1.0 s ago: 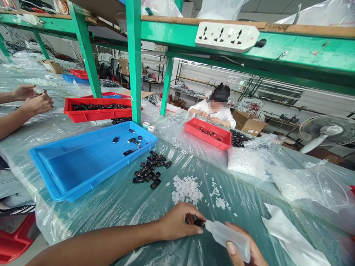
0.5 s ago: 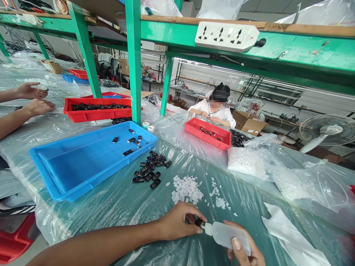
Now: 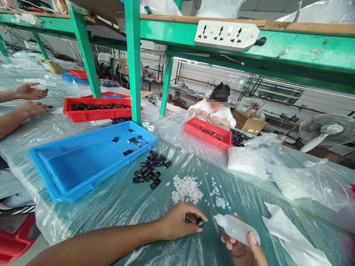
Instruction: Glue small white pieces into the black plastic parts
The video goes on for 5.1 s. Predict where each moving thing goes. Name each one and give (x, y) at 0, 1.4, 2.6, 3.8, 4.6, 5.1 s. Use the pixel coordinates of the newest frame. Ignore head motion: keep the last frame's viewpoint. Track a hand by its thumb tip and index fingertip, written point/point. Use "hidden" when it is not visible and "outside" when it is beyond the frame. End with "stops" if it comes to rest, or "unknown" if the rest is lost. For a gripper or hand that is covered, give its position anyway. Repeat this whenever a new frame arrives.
black plastic part: (199, 222) (187, 190) (188, 198) (198, 213) (197, 214) (200, 218)
left hand: (205, 232)/(210, 224) (183, 176)/(195, 190) (187, 184)/(199, 199) (202, 218)/(194, 229) (198, 197)/(207, 220) (202, 213)/(204, 230)

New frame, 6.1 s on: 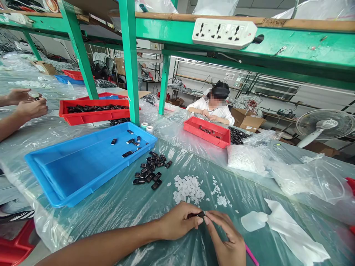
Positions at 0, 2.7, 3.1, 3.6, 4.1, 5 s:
black plastic part: (200, 215) (124, 152) stops
black plastic part: (169, 164) hidden hidden (183, 172) (187, 177) (186, 178)
left hand: (205, 220)/(200, 231) (179, 175)/(197, 174) (178, 165)/(173, 161) (188, 167)/(188, 169) (188, 173)/(193, 174) (186, 171)/(191, 174)
right hand: (209, 222)/(205, 216) (245, 217)/(238, 212) (227, 225)/(224, 216) unknown

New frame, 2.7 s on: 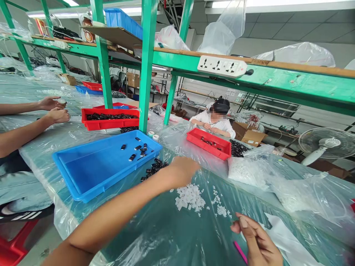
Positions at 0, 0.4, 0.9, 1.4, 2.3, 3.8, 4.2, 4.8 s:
black plastic part: hidden hidden (185, 178) (189, 182) (189, 184) (202, 226) (229, 220) (229, 222)
left hand: (184, 178)/(199, 179) (181, 172)/(177, 168) (191, 173)/(191, 175) (191, 178)/(195, 180) (189, 176)/(193, 180) (205, 239)/(207, 219) (208, 229)/(209, 216) (209, 227)/(212, 220)
right hand: (241, 219)/(236, 217) (226, 230)/(223, 221) unknown

